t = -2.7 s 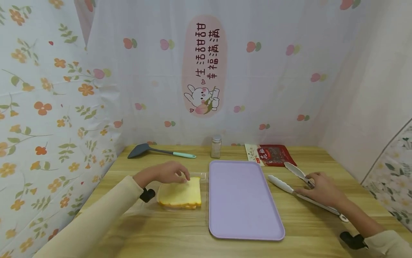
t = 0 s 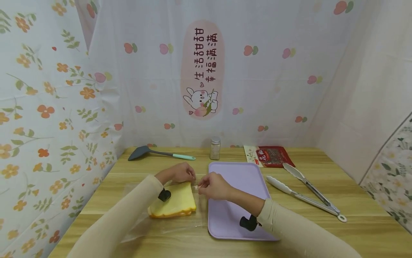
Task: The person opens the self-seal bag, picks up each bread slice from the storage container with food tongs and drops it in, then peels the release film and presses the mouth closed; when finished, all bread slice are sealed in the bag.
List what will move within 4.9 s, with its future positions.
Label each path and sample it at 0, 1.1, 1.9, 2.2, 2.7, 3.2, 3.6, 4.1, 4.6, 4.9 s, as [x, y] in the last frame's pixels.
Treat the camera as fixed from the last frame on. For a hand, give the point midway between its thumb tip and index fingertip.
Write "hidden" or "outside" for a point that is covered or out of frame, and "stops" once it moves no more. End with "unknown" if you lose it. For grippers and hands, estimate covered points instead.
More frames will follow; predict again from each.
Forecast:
right hand: [201, 190] [198, 182] [199, 183] [199, 182] [199, 181] [201, 180] [202, 180] [202, 179] [197, 178] [197, 178]

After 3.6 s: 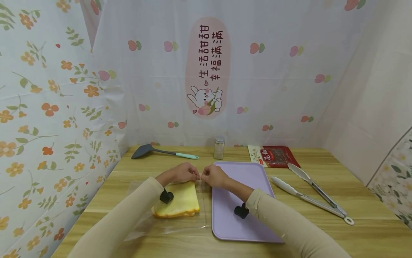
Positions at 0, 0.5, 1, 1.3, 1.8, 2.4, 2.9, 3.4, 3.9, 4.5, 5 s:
thin clear release film strip: hidden hidden hidden hidden [198, 187] [200, 194] [208, 205] [212, 219] [223, 240] outside [314, 240]
right hand: [206, 180] [206, 179] [201, 178] [201, 178] [202, 179] [206, 189] [213, 200] [226, 220] outside outside [326, 222]

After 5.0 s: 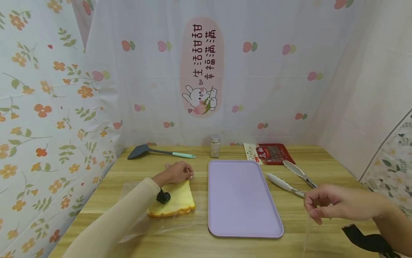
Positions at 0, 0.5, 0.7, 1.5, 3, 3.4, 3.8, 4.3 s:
clear self-seal bag with bread slices: [169, 201] [169, 201] [169, 201] [169, 201] [169, 200] [173, 201] [192, 194] [204, 185]
thin clear release film strip: [307, 233] [289, 212] [288, 205] [277, 201] hidden hidden hidden hidden
left hand: [195, 175] [195, 174] [194, 175] [192, 178] [187, 180] [185, 175] [183, 162] [178, 155]
right hand: [319, 215] [293, 196] [289, 190] [276, 185] [190, 228] [199, 217] [220, 195] [239, 172]

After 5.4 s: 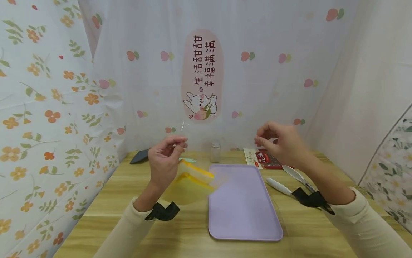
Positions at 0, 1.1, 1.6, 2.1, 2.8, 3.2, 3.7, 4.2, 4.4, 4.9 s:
clear self-seal bag with bread slices: [200, 181] [205, 185] [222, 185] [231, 192] [232, 201] [232, 199] [229, 198] [226, 196] [225, 193] [225, 191]
left hand: [187, 142] [181, 143] [184, 146] [190, 160] [193, 172] [193, 172] [192, 169] stops
right hand: [260, 142] [246, 165] [259, 155] [267, 157] [272, 171] [273, 173] [272, 171] [264, 172] [261, 170] [260, 168]

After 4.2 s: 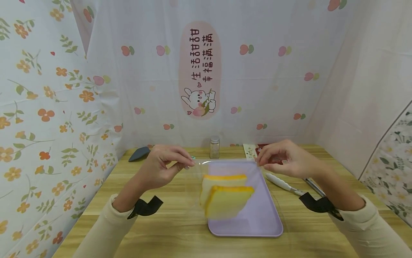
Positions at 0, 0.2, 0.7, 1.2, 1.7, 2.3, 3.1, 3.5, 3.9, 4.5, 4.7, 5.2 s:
clear self-seal bag with bread slices: [225, 194] [224, 191] [224, 189] [225, 186] [217, 184] [209, 187] [205, 187] [209, 187] [214, 184] [202, 180] [200, 180] [200, 177]
left hand: [192, 165] [191, 165] [193, 167] [195, 165] [199, 154] [209, 154] [202, 150] [189, 155] [187, 160] [180, 148] [178, 148] [174, 157]
right hand: [264, 169] [261, 167] [260, 164] [260, 162] [254, 162] [221, 169] [233, 178] [247, 175] [256, 156] [242, 157] [232, 164] [226, 162]

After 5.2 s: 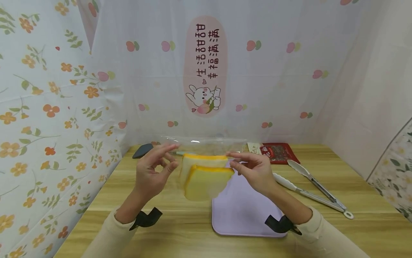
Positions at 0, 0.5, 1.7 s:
clear self-seal bag with bread slices: [205, 176] [196, 189] [184, 197]
left hand: [179, 155] [169, 165] [169, 172]
right hand: [232, 161] [220, 166] [204, 175]

